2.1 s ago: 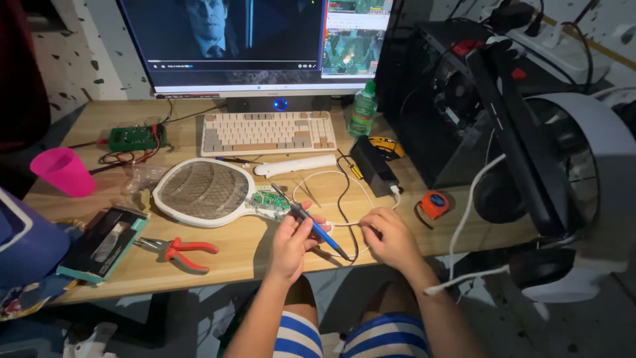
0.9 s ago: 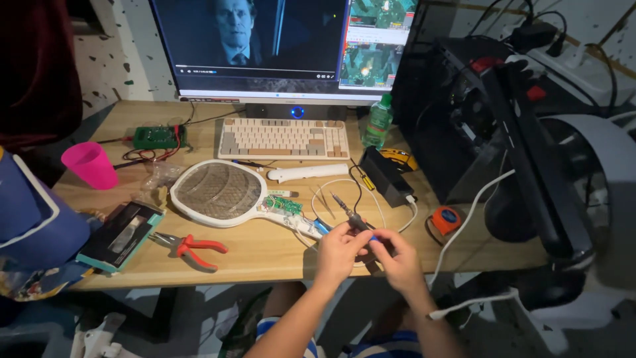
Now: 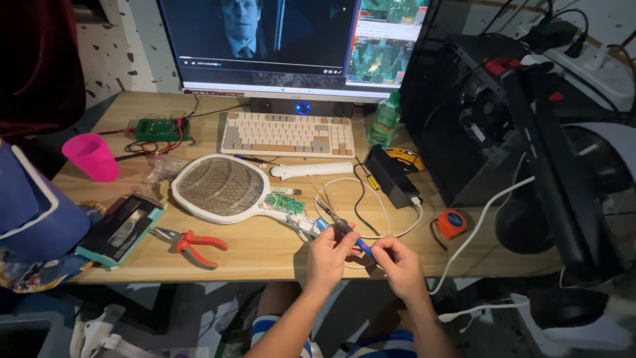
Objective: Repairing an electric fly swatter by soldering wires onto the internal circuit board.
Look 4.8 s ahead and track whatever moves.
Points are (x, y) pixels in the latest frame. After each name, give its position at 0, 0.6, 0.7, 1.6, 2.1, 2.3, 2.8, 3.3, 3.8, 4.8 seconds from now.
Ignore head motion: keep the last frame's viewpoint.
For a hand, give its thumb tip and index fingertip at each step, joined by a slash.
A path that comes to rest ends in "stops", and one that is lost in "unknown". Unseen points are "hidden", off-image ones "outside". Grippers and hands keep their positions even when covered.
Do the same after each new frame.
blue soldering iron: (351, 235) (358, 219) (358, 218) (360, 213) (356, 218) (357, 218) (367, 216) stops
left hand: (354, 234)/(354, 227) (356, 243)/(352, 230) (333, 247)/(335, 235) (245, 228)/(250, 217) (254, 213)/(260, 202) (262, 215)/(266, 206) (292, 159)/(297, 159) (306, 160)/(305, 163) (304, 158)/(303, 160) (300, 158)/(297, 161)
right hand: (376, 251)/(374, 250) (367, 234)/(371, 224) (366, 230)/(372, 222) (369, 226)/(373, 219) (367, 231)/(370, 223) (367, 231)/(370, 223) (374, 229)/(377, 221) stops

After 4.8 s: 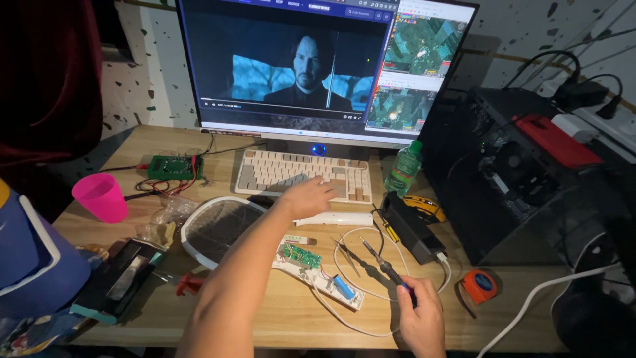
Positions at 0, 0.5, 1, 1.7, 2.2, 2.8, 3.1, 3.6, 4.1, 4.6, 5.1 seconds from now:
blue soldering iron: (391, 272) (390, 274) (376, 288) (378, 284) (378, 284) (377, 285) (378, 285) (377, 286) (377, 286) (375, 278) (354, 285)
white electric fly swatter: (241, 235) (241, 235) (241, 235) (241, 235) (241, 235) (241, 235) (241, 235) (241, 235) (241, 235) (241, 235) (250, 260)
left hand: (319, 206)/(315, 208) (328, 204)/(327, 200) (315, 293)/(310, 280) (339, 327)/(338, 320) (344, 334)/(338, 320) (345, 336)/(340, 327) (344, 334)/(339, 325) (338, 330)/(340, 323) (332, 324)/(339, 318) (271, 279)/(275, 273) (270, 281)/(274, 279)
right hand: (400, 288)/(403, 279) (399, 289)/(400, 281) (389, 301)/(389, 288) (389, 299)/(389, 287) (389, 297)/(391, 286) (388, 298)/(389, 287) (388, 298)/(389, 287) (388, 299)/(388, 288) (388, 298)/(387, 288) (372, 300)/(380, 279) (347, 306)/(367, 289)

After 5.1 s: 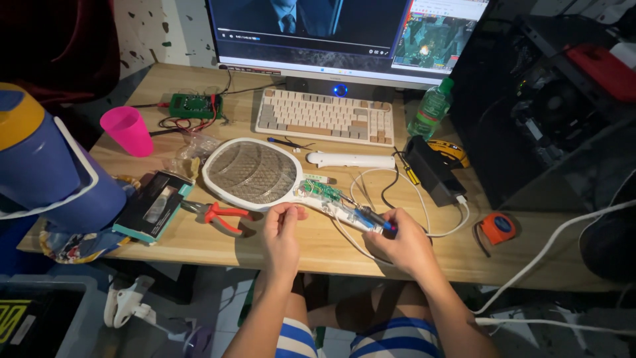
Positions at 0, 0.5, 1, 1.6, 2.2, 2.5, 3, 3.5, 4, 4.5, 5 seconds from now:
blue soldering iron: (374, 217) (383, 200) (385, 239) (387, 212) (388, 230) (384, 236) (387, 214) (383, 227) (384, 225) (396, 226) (396, 226)
thin white charging cable: (423, 206) (423, 206) (423, 206) (413, 203) (423, 227) (423, 227) (430, 215) (403, 212) stops
left hand: (292, 209)/(296, 208) (292, 205)/(295, 204) (282, 207)/(286, 205) (286, 209)/(289, 203) (286, 208)/(289, 203) (283, 208)/(287, 204) (285, 209)/(290, 205) (289, 209)/(294, 208) (292, 210)/(297, 208) (338, 228)/(340, 222) (347, 237)/(349, 234)
right hand: (366, 235)/(386, 222) (376, 214)/(391, 198) (382, 260)/(394, 240) (394, 222)/(400, 216) (393, 242)/(398, 231) (389, 247)/(394, 234) (391, 224)/(395, 211) (390, 237)/(392, 224) (390, 231)/(396, 219) (359, 235)/(359, 225) (357, 241)/(358, 233)

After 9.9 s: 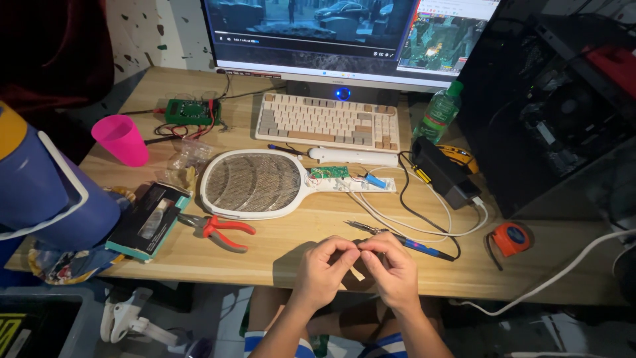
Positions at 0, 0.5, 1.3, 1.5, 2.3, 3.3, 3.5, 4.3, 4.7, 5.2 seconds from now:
left hand: (355, 252)/(354, 252) (341, 244)/(346, 245) (313, 162)/(315, 150) (320, 149)/(323, 138) (325, 178)/(327, 162) (326, 182)/(327, 165) (326, 182)/(327, 165) (312, 176)/(316, 166) (315, 177)/(316, 163) (324, 186)/(324, 170)
right hand: (364, 255)/(363, 249) (373, 249)/(373, 244) (380, 240)/(378, 234) (367, 189)/(367, 185) (350, 176)/(349, 162) (349, 182)/(345, 167) (346, 178)/(345, 167) (351, 183)/(350, 167) (355, 181)/(354, 167) (358, 182)/(355, 168)

